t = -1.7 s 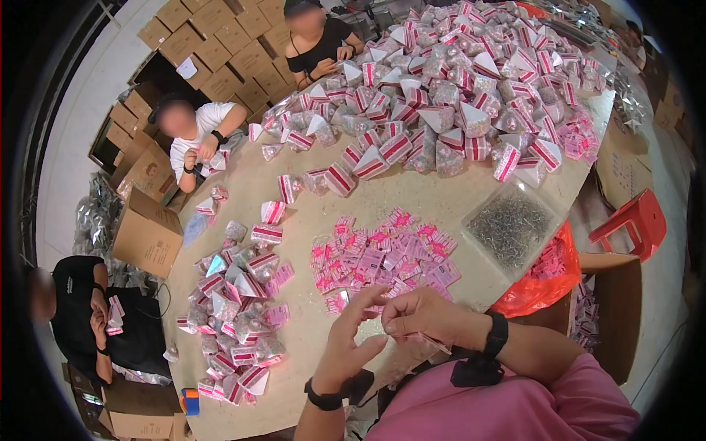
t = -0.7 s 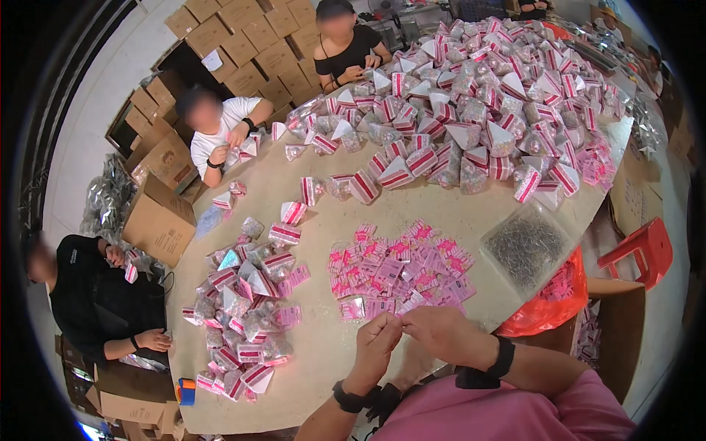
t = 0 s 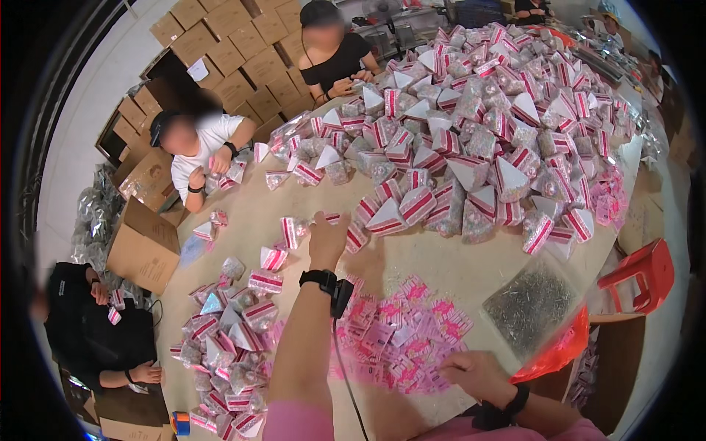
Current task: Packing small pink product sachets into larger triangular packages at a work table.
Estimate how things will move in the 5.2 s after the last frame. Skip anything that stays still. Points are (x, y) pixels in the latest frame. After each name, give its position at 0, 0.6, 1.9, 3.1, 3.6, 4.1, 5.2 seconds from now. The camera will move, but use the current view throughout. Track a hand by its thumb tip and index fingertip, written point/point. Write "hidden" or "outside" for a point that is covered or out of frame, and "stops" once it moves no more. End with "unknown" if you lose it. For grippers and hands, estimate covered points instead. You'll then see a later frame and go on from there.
bagged glitter cake-slice ornament: (354, 236) (338, 285) (328, 394) (332, 391) (332, 391) (347, 392) (337, 400)
left hand: (346, 217)/(324, 217) (323, 295)/(334, 282) (357, 414)/(301, 378) (358, 413)/(307, 378) (363, 410)/(305, 379) (361, 402)/(323, 374) (362, 405)/(306, 389)
right hand: (445, 372)/(443, 369) (437, 369)/(435, 367) (367, 415)/(362, 407) (370, 410)/(362, 401) (371, 405)/(363, 396) (374, 408)/(367, 401) (376, 401)/(370, 396)

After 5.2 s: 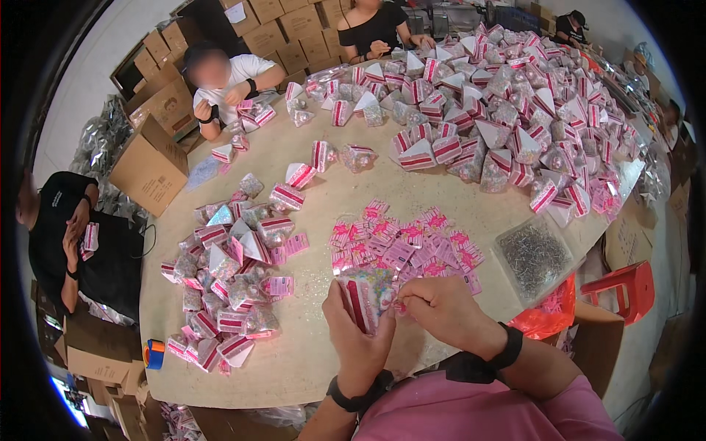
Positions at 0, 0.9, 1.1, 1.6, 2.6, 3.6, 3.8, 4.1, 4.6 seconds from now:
bagged glitter cake-slice ornament: (367, 297) (373, 300) (374, 303) (376, 317) (377, 318) (356, 303) stops
bagged pink-striped ornament with string: hidden hidden hidden hidden hidden (441, 357) (438, 369) (445, 372) hidden
left hand: (389, 309)/(335, 282) (386, 318)/(348, 280) (387, 322)/(357, 284) (383, 336)/(365, 306) (381, 332)/(367, 306) (384, 343)/(377, 317) (405, 364)/(397, 334) (410, 368)/(403, 355) (397, 357)/(399, 360)
right hand: (410, 298)/(401, 295) (407, 302)/(402, 302) (408, 304)/(401, 304) (410, 320)/(405, 319) (410, 321)/(407, 319) (404, 338)/(405, 344) (400, 353)/(396, 355) (408, 360)/(411, 365) (403, 361)/(400, 353)

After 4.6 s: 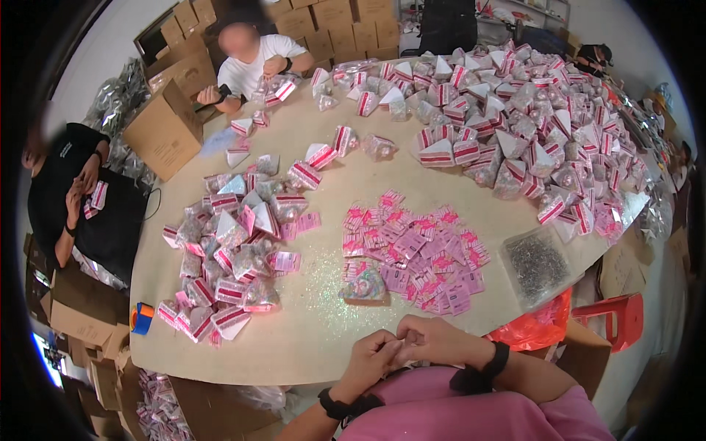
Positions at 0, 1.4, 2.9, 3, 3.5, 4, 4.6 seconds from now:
bagged glitter cake-slice ornament: (363, 286) (362, 282) (371, 308) (362, 300) (323, 289) (324, 291) (328, 290)
left hand: (398, 345)/(400, 348) (361, 297)/(347, 271) (369, 329)/(367, 287) (363, 324)/(353, 280) (346, 309)/(294, 277) (349, 310)/(288, 279) (353, 311)/(292, 280)
right hand: (405, 349)/(403, 341) (412, 345)/(407, 336) (389, 293)/(379, 289) (386, 294)/(375, 286) (367, 313)/(359, 303) (370, 312)/(362, 303) (376, 311)/(369, 304)

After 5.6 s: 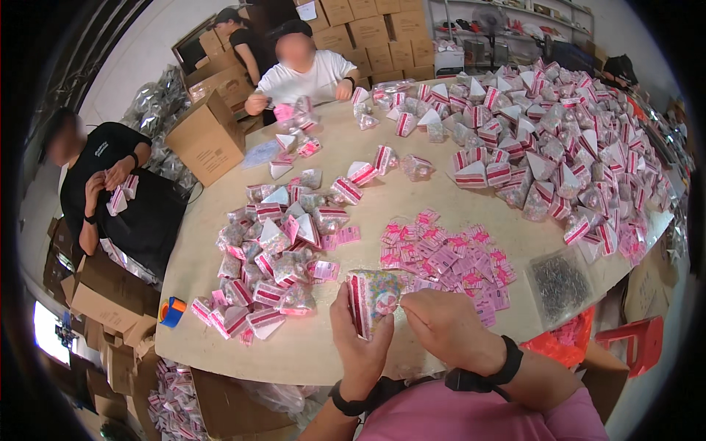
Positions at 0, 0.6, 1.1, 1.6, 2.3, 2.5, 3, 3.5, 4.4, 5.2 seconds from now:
bagged glitter cake-slice ornament: (374, 299) (376, 298) (372, 301) (374, 314) (374, 309) (376, 309) (374, 308) (376, 307) (384, 304) (387, 303)
left hand: (389, 316)/(345, 284) (389, 316)/(347, 283) (378, 315)/(341, 293) (366, 308)/(355, 283) (376, 321)/(355, 273) (377, 319)/(355, 272) (386, 315)/(351, 271) (387, 318)/(355, 274) (393, 319)/(365, 275) (390, 320)/(375, 277)
right hand: (409, 312)/(406, 307) (415, 312)/(415, 309) (414, 319)/(411, 315) (401, 329)/(403, 327) (405, 320)/(402, 317) (407, 321)/(401, 317) (408, 321)/(404, 317) (402, 322)/(398, 321) (399, 304)/(397, 293) (403, 298)/(399, 293)

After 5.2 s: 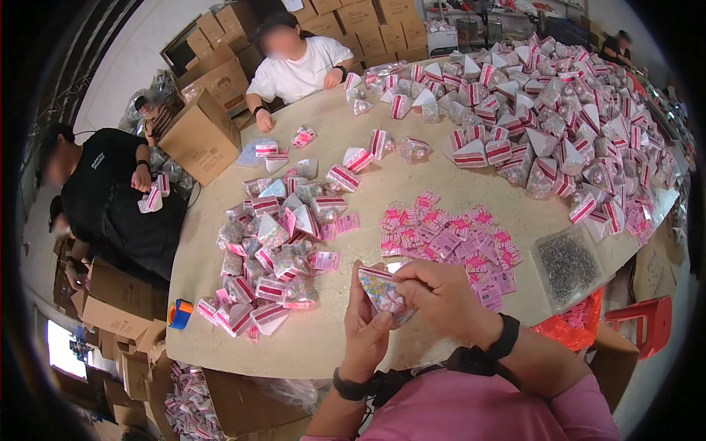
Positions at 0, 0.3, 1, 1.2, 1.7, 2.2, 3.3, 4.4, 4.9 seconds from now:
bagged pink-striped ornament with string: hidden hidden hidden hidden hidden (415, 351) (450, 355) hidden hidden
left hand: (389, 312)/(373, 267) (397, 310)/(350, 266) (396, 308)/(348, 268) (404, 308)/(355, 273) (404, 307)/(362, 277) (392, 298)/(365, 280) (428, 342)/(425, 322) (386, 323)/(389, 327) (389, 298)/(362, 274)
right hand: (401, 289)/(397, 283) (401, 308)/(399, 295) (402, 304)/(401, 297) (403, 307)/(404, 302) (404, 303)/(408, 300) (418, 329)/(417, 327) (431, 332)/(416, 309) (434, 333)/(431, 328) (439, 333)/(436, 330)

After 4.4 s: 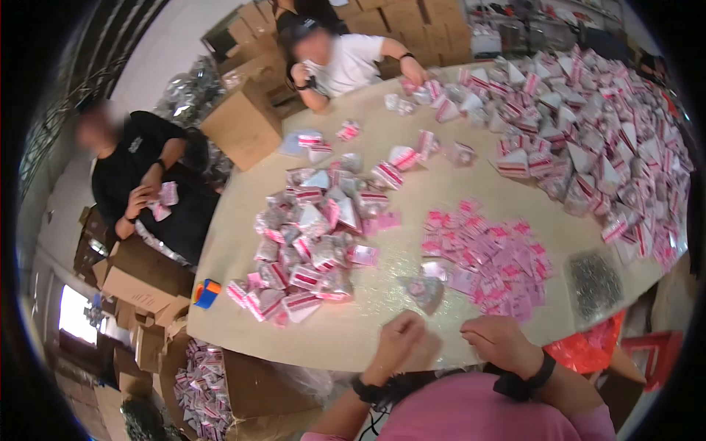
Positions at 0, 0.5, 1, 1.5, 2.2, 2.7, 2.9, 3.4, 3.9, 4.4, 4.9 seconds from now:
bagged glitter cake-slice ornament: (421, 291) (423, 293) (435, 300) (442, 304) (442, 305) (445, 303) (444, 303) (449, 304) (453, 312) (448, 316) (447, 313)
left hand: (420, 322)/(421, 326) (424, 297)/(401, 270) (446, 318)/(405, 275) (455, 327)/(403, 283) (453, 326)/(407, 288) (451, 325)/(418, 289) (450, 326)/(415, 287) (453, 325)/(423, 285) (456, 328)/(435, 285) (454, 332)/(431, 281) (454, 327)/(430, 279)
right hand: (466, 336)/(464, 332) (471, 337)/(469, 334) (472, 324)/(467, 316) (466, 334)/(461, 321) (466, 329)/(463, 322) (470, 326)/(465, 321) (471, 324)/(464, 321) (468, 333)/(467, 327) stops

